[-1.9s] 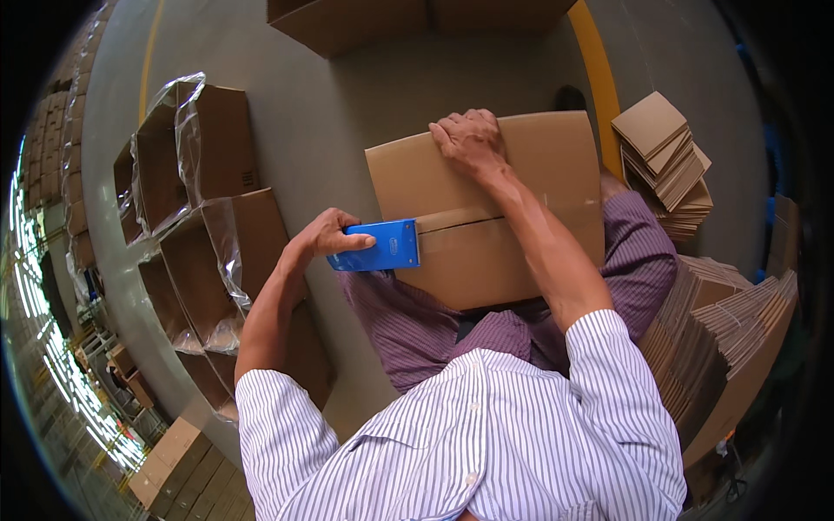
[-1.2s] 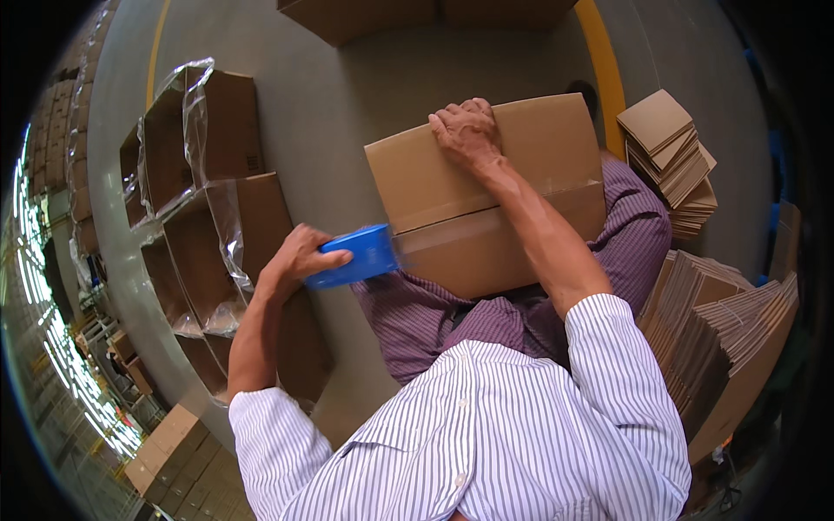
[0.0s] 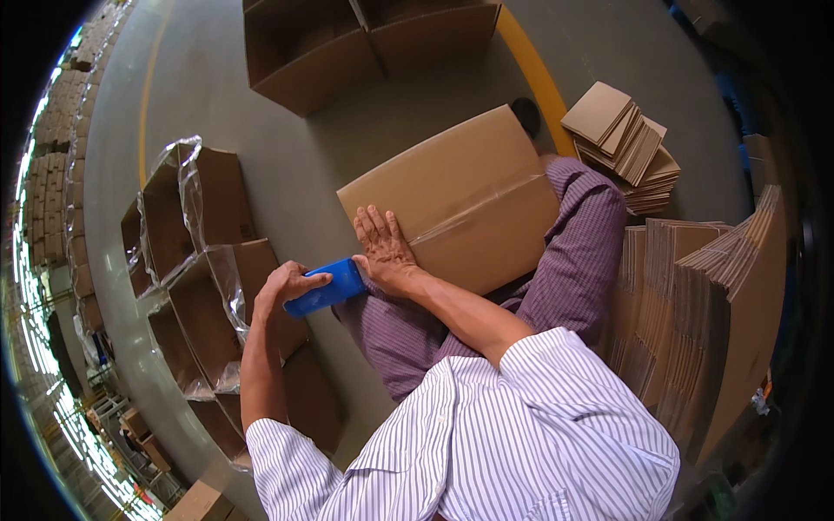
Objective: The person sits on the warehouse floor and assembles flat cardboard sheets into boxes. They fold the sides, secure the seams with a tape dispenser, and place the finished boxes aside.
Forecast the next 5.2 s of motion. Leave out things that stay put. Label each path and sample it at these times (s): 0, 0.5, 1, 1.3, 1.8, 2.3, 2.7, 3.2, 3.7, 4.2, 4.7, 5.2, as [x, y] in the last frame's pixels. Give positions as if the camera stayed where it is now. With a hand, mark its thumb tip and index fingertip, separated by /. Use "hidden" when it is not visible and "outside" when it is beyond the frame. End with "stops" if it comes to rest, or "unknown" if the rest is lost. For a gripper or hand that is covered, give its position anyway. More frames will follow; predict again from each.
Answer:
taped brown cardboard box: [451, 212] [450, 210] [442, 212] [428, 222] [429, 225] [432, 219] [443, 206] [454, 204] [436, 214] [427, 206] [425, 193] [421, 197]
blue tape dispenser: [325, 287] [319, 296] [359, 278] [369, 269] [377, 272] [375, 246] [378, 257] [351, 240] [338, 262] [297, 240] [314, 213] [319, 231]
left hand: [328, 280]/[309, 286] [315, 292]/[305, 297] [360, 269]/[344, 274] [369, 262]/[358, 265] [379, 258]/[368, 260] [379, 243]/[379, 247] [395, 249]/[381, 256] [364, 234]/[359, 245] [351, 258]/[348, 271] [314, 241]/[300, 248] [329, 220]/[319, 209] [332, 245]/[321, 240]
right hand: [355, 259]/[358, 219] [352, 260]/[352, 220] [375, 255]/[364, 216] [389, 246]/[368, 207] [388, 239]/[368, 201] [375, 231]/[369, 201] [390, 226]/[383, 196] [536, 156]/[539, 152] [511, 145]/[514, 148] [516, 202]/[542, 193] [497, 204]/[519, 194] [492, 173]/[508, 146]

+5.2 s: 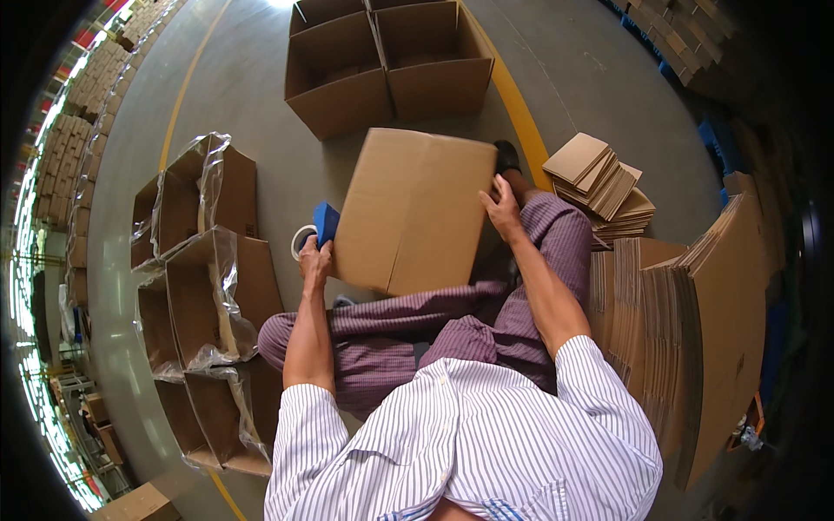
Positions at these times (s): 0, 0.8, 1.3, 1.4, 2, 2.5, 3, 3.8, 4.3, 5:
taped brown cardboard box: [412, 211] [402, 199] [403, 197] [408, 198] [410, 226] [412, 233] [424, 213] [423, 206] [424, 209] [410, 186]
blue tape dispenser: [319, 229] [314, 234] [319, 245] [327, 243] [325, 246] [319, 242] [337, 219] [337, 212] [338, 208] [327, 210]
left hand: [328, 244]/[320, 239] [324, 238]/[318, 239] [327, 248]/[319, 254] [340, 248]/[329, 255] [344, 251]/[329, 256] [342, 245]/[328, 250] [358, 223]/[343, 225] [360, 218]/[342, 219] [354, 210]/[340, 215] [332, 230]/[325, 220]
right hand: [474, 194]/[491, 176] [473, 270]/[485, 263] [384, 160]/[389, 148] [372, 149]/[377, 135] [337, 177]/[349, 180] [339, 187]/[348, 186] [384, 151]/[395, 151] [389, 120]/[404, 127] [489, 207]/[511, 200] [454, 241]/[498, 215]

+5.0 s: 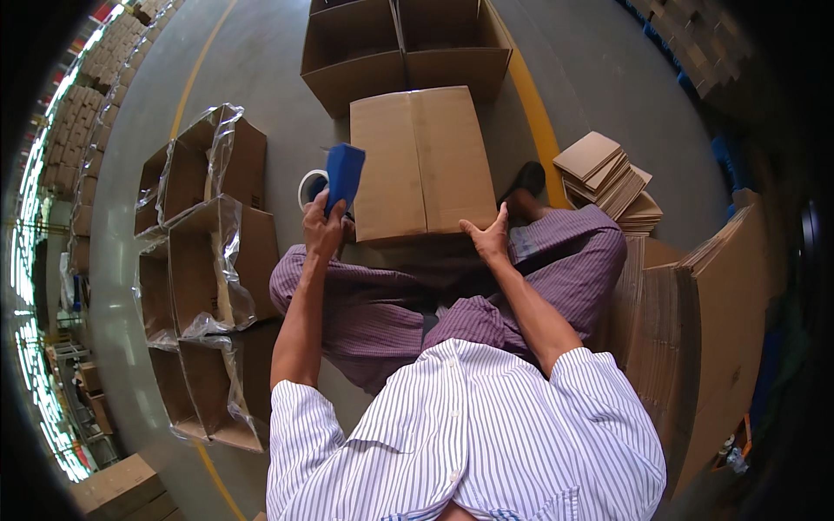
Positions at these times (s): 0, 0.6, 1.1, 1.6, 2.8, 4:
blue tape dispenser: [335, 181] [361, 214] [387, 228] [415, 269] [341, 243] [329, 242]
left hand: [339, 201]/[332, 191] [361, 241]/[359, 224] [367, 254]/[378, 239] [392, 283]/[397, 262] [343, 237]/[323, 238] [338, 238]/[315, 231]
right hand: [460, 223]/[506, 202] [428, 247]/[427, 242] [452, 252]/[455, 219] [457, 263]/[448, 256] [505, 207]/[507, 215] [463, 213]/[456, 224]

